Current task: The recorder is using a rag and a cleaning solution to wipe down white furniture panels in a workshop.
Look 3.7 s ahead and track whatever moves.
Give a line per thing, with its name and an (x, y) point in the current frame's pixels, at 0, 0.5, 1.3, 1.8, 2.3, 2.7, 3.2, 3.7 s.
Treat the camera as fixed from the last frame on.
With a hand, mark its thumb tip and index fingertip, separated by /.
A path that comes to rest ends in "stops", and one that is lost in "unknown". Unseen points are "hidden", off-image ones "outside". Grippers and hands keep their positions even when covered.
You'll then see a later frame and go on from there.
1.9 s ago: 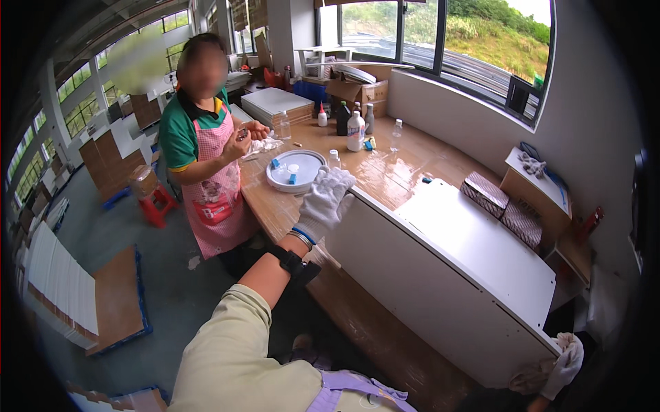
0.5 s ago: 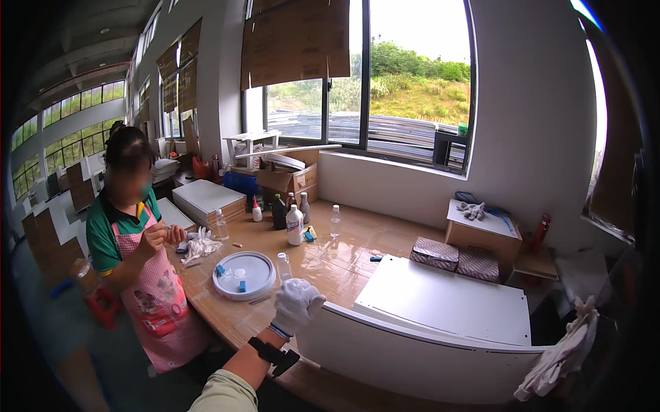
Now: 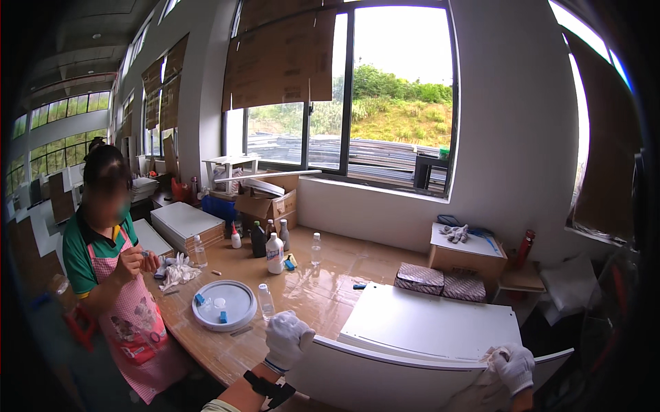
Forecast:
white furniture panel: (412, 383) (397, 379) (426, 389) (379, 379) (409, 381) (407, 404) outside outside
beige rag: (485, 386) (410, 375) (335, 375) (486, 377) (568, 341) (574, 375) hidden hidden
left hand: (314, 330)/(302, 335) (315, 333)/(309, 332) (313, 336)/(311, 329) (309, 327)/(307, 330) (294, 317)/(290, 320) (265, 335)/(251, 329) outside outside
right hand: (498, 354)/(497, 354) (389, 365)/(394, 349) (327, 353)/(331, 340) (493, 367)/(497, 356) (579, 339)/(575, 333) (582, 367)/(582, 355) unknown

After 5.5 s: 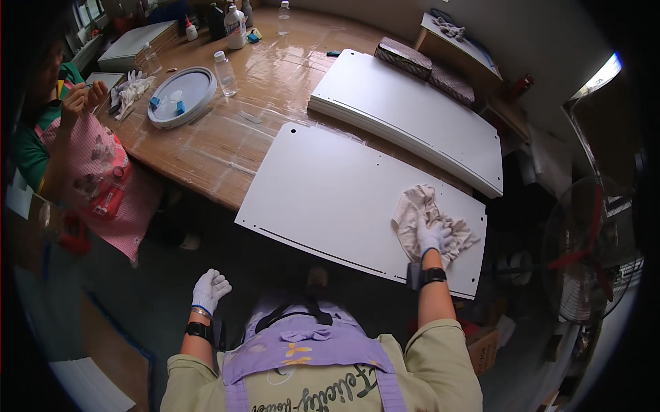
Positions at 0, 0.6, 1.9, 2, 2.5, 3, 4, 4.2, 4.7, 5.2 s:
beige rag: (428, 221) (421, 212) (393, 218) (388, 188) (427, 204) (455, 268) (463, 264) (387, 254) (482, 308) (386, 244)
left hand: (214, 266)/(219, 271) (201, 273)/(206, 277) (271, 200)/(268, 185) (274, 200)/(271, 185) (274, 201)/(270, 186) (271, 197)/(269, 183) (323, 226)/(323, 210) (320, 223)/(321, 209) (317, 223)/(318, 209) (322, 228)/(324, 214)
right hand: (419, 222)/(442, 218) (421, 228)/(422, 213) (364, 223)/(363, 206) (359, 191)/(361, 174) (403, 182)/(419, 172) (433, 238)/(448, 229) (442, 246)/(457, 234) (361, 258)/(364, 240) (475, 305)/(478, 293) (362, 244)/(358, 231)

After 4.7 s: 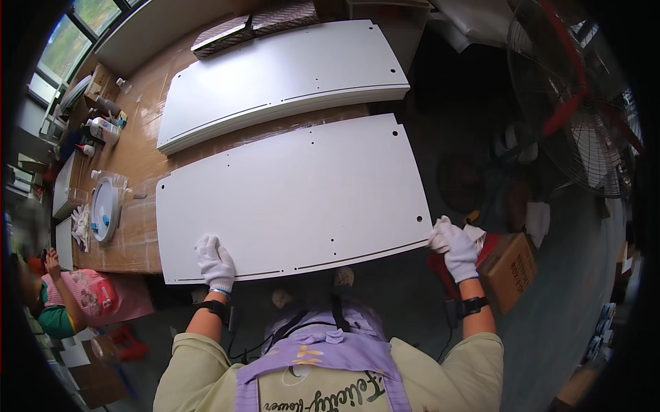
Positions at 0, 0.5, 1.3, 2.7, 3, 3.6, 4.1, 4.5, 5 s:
beige rag: (456, 239) (277, 236) (406, 141) (319, 164) (276, 204) (258, 152) (258, 146) (217, 182) (242, 194)
left hand: (220, 250)/(213, 239) (225, 252)/(218, 240) (226, 255)/(217, 242) (230, 254)/(220, 242) (235, 250)/(225, 240) (237, 252)/(228, 243) (236, 251)/(226, 243) (240, 251)/(231, 242) (238, 268)/(232, 260)
right hand: (445, 238)/(441, 222) (249, 253)/(243, 242) (372, 118)/(384, 117) (287, 157)/(297, 153) (248, 218)/(249, 209) (240, 159)/(236, 153) (237, 158)/(240, 155) (201, 202)/(201, 199) (229, 198)/(227, 173)

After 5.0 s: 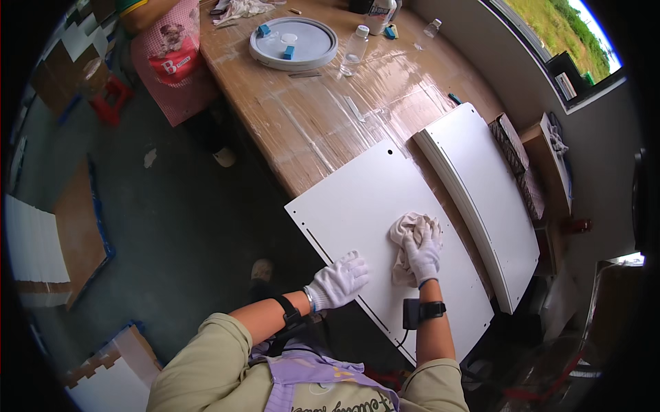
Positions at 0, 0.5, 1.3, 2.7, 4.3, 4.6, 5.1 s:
beige rag: (412, 245) (386, 165) (414, 256) (421, 265) (421, 265) (421, 265) (412, 265)
metal scraper blade: (354, 108) (354, 108) (354, 108) (384, 146) hidden (318, 163) (332, 122)
left hand: (358, 286)/(365, 278) (252, 255)/(254, 246) (278, 218)/(278, 212) (258, 233)/(256, 231) (254, 260)/(258, 251) (251, 256)/(253, 248) (256, 242)/(256, 233)
right hand: (407, 235)/(424, 221) (373, 162)/(388, 145) (407, 259)/(411, 236) (385, 156)/(387, 151) (296, 230)/(287, 214) (322, 173)/(322, 164) (416, 243)/(433, 225)

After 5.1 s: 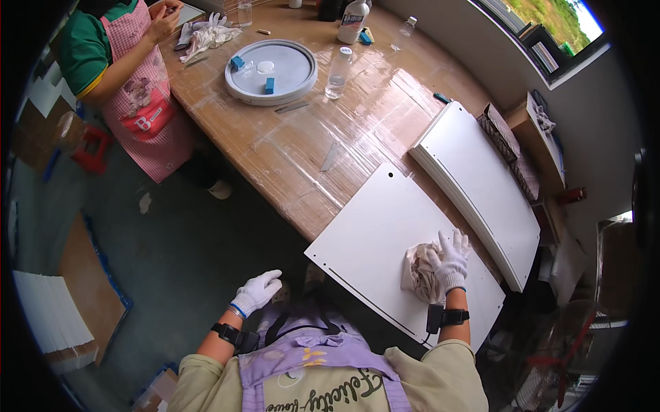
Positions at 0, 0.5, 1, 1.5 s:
beige rag: (425, 271) (366, 189) (348, 209) (366, 288)
left hand: (280, 284)/(277, 273) (310, 254)/(306, 249) (303, 253)/(306, 253) (269, 257)/(272, 255)
right hand: (426, 254)/(439, 233) (358, 196)/(360, 173) (332, 218)/(333, 201) (352, 298)/(346, 283)

